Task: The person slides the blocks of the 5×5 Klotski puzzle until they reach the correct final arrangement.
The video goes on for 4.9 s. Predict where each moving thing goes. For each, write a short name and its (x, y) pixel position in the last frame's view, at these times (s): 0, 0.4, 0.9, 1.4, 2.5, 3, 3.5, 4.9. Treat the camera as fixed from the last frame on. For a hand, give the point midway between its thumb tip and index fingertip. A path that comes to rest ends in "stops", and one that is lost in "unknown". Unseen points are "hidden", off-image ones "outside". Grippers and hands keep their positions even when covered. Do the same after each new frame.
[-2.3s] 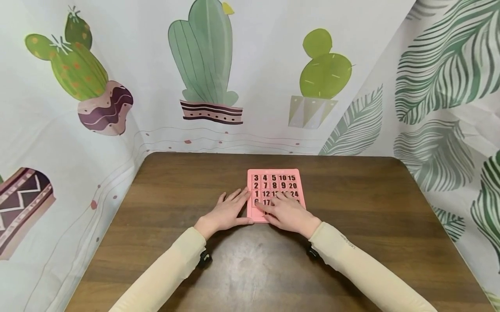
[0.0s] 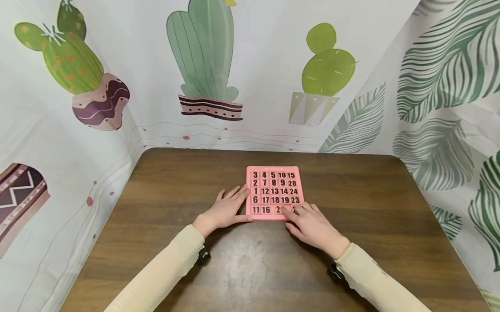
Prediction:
pink tile 22: hidden (296, 210) (287, 210) stops
pink tile 23: (295, 200) (295, 200) (295, 200) (295, 202) (296, 211) stops
right hand: (285, 218) (291, 217) (289, 219) (296, 212) (298, 211) (297, 195) (299, 201) (290, 183)

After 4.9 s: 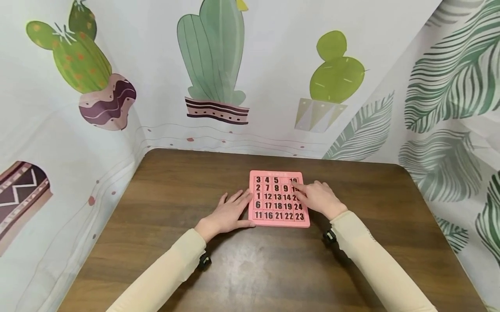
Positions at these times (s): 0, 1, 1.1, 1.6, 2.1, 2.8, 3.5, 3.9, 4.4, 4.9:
right hand: (294, 189) (290, 189) (288, 189) (270, 187) (281, 186) (261, 185) (264, 193) (261, 186) (260, 203) (262, 201)

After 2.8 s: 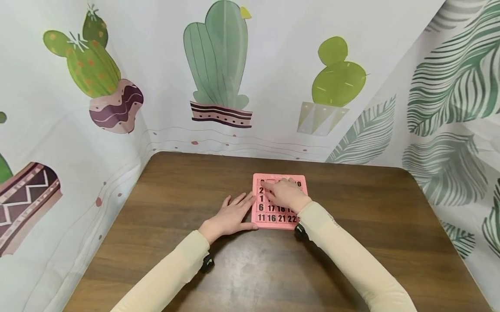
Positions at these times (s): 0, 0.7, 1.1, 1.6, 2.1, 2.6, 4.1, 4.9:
pink tile 11: (262, 218) (262, 218) (262, 218) (262, 218) (262, 218) (262, 218) (262, 218) (262, 207)
right hand: (264, 188) (267, 195) (264, 189) (263, 205) (265, 203) (265, 199) (274, 229) (270, 219)

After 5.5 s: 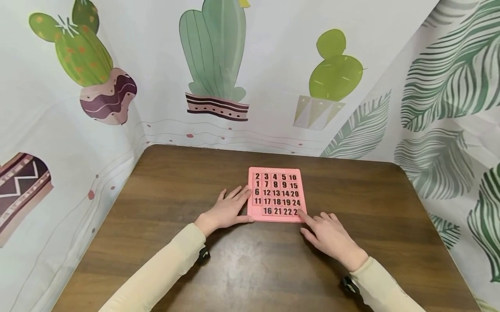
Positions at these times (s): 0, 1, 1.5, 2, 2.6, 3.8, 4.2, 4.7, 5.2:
pink tile 23: (298, 212) (297, 212) (296, 212) (287, 212) stops
right hand: (299, 222) (280, 221) (300, 223) (291, 223) (299, 200) (301, 206) (297, 188) (297, 189) (294, 192)

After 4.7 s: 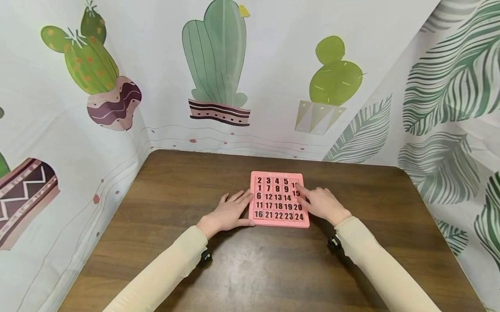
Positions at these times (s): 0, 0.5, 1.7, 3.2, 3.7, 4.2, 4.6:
right hand: (299, 193) (295, 196) (285, 187) (264, 205) (264, 192) (264, 190) (263, 204)

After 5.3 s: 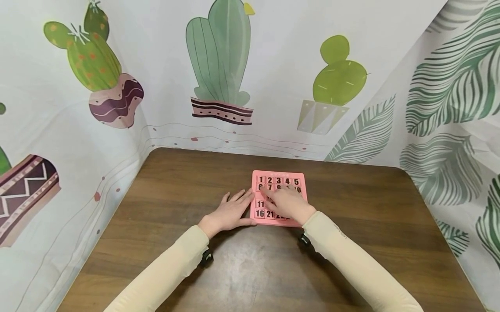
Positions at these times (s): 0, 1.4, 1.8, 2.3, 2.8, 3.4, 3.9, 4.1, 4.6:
pink tile 21: (270, 214) hidden hidden (271, 214) (260, 214) stops
pink tile 22: hidden hidden hidden hidden hidden (281, 215) (270, 214) stops
right hand: (264, 197) (266, 218) (265, 209) (275, 220) (266, 222) (284, 225) (275, 225) (281, 223) (291, 224)

